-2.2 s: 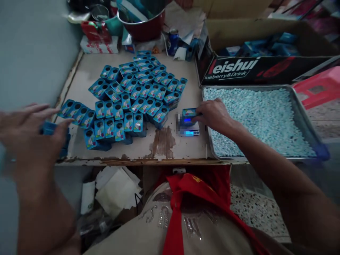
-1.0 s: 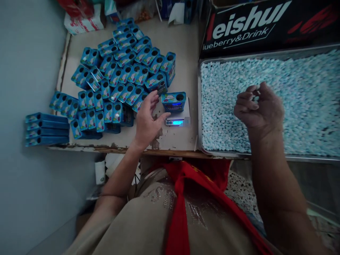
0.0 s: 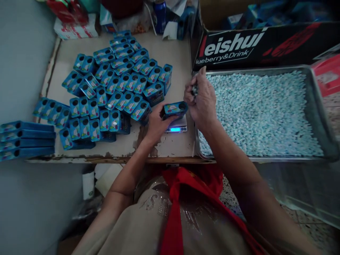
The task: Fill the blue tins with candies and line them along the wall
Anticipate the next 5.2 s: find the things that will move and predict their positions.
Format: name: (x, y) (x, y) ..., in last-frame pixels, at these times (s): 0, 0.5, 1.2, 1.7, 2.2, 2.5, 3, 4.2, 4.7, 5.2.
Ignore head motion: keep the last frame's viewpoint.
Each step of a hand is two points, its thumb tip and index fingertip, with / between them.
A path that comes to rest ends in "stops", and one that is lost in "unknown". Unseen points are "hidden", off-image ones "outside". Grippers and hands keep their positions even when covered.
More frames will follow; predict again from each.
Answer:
blue candy tin: (175, 110) (173, 111) (176, 111) (176, 111) (176, 111) (176, 111) (9, 76) (26, 123) (22, 120) (22, 120)
blue candy tin: (117, 122) (117, 122) (117, 122) (117, 122) (117, 122) (117, 122) (117, 122) (175, 114) (176, 110) (176, 110)
handful of pale blue candies: (194, 91) (182, 100) hidden hidden hidden hidden hidden hidden hidden hidden
left hand: (177, 116)/(171, 105) (174, 121)/(166, 107) (155, 143)/(153, 136) (153, 139)/(154, 131) (155, 137)/(154, 127) (165, 127)/(162, 114) (34, 81)/outside (51, 123)/(34, 116) unknown
right hand: (184, 63)/(179, 83) (184, 71)/(179, 93) (218, 115)/(222, 109) (215, 118)/(216, 117) (209, 113)/(209, 109) (186, 105)/(184, 103) (172, 126)/(171, 119) (178, 113)/(183, 117) (210, 129)/(207, 120) (228, 100)/(229, 112)

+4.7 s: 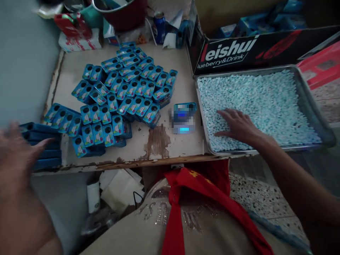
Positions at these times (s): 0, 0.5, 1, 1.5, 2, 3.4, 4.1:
blue candy tin: (185, 110) (185, 110) (185, 108) (187, 110) (183, 105) (213, 85) (182, 111)
handful of pale blue candies: hidden (246, 109) (242, 96) (234, 102) hidden (216, 100) (238, 97)
right hand: (217, 126)/(214, 118) (232, 97)/(234, 108) (239, 89)/(243, 88) (231, 94)/(236, 93) (238, 79)/(228, 93) (220, 90)/(221, 88) (233, 90)/(240, 85)

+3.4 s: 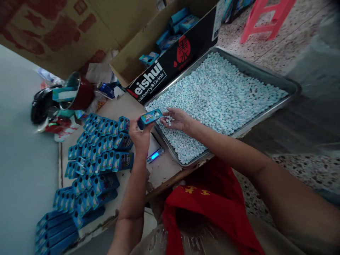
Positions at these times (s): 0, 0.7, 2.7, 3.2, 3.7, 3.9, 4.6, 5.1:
blue candy tin: (150, 118) (143, 148) (50, 185) (48, 227) (33, 236) (28, 240) hidden hidden
blue candy tin: (123, 161) (123, 161) (123, 161) (123, 161) (123, 161) (123, 161) (146, 147) (146, 147)
handful of pale blue candies: (168, 120) (183, 108) hidden hidden hidden hidden hidden hidden
left hand: (153, 120)/(145, 116) (148, 152)/(136, 146) (71, 175)/(52, 168) (63, 210)/(60, 209) (75, 219)/(73, 209) (75, 220)/(71, 208) unknown
right hand: (167, 110)/(164, 111) (175, 105)/(175, 101) unknown

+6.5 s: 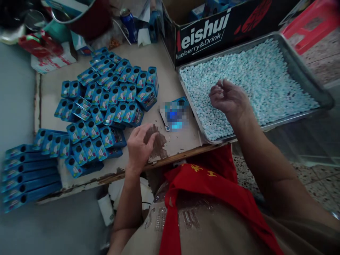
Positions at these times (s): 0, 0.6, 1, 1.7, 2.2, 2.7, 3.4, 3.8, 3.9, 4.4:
handful of pale blue candies: (219, 88) (183, 86) (185, 99) hidden hidden hidden hidden hidden hidden hidden
handful of pale blue candies: hidden hidden hidden hidden (232, 80) (226, 85) (226, 89) (226, 91) (226, 92) (218, 78)
left hand: (156, 132)/(153, 124) (162, 127)/(157, 118) (157, 129)/(153, 122) (153, 125)/(151, 121) (155, 125)/(152, 121) stops
right hand: (216, 75)/(222, 83) (169, 84)/(174, 86) (176, 86)/(179, 84) (195, 91)/(195, 93) (232, 56)/(233, 72) (216, 69)/(220, 79) (184, 98)/(185, 100) unknown

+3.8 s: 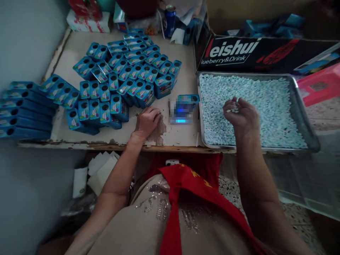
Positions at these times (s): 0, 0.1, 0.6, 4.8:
handful of pale blue candies: (232, 105) (232, 106) (230, 89) hidden
left hand: (159, 115)/(160, 112) (158, 114)/(159, 112) (158, 115)/(159, 112) (153, 128)/(152, 119)

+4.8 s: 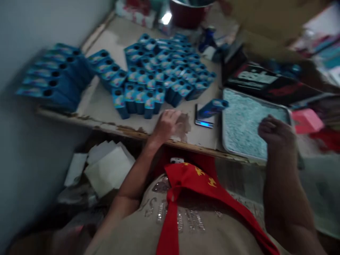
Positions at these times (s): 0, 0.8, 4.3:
left hand: (180, 123)/(183, 115) (181, 118)/(179, 110) (165, 100)/(176, 84)
right hand: (258, 109)/(263, 121) (251, 113)/(254, 112) (241, 104)/(242, 100)

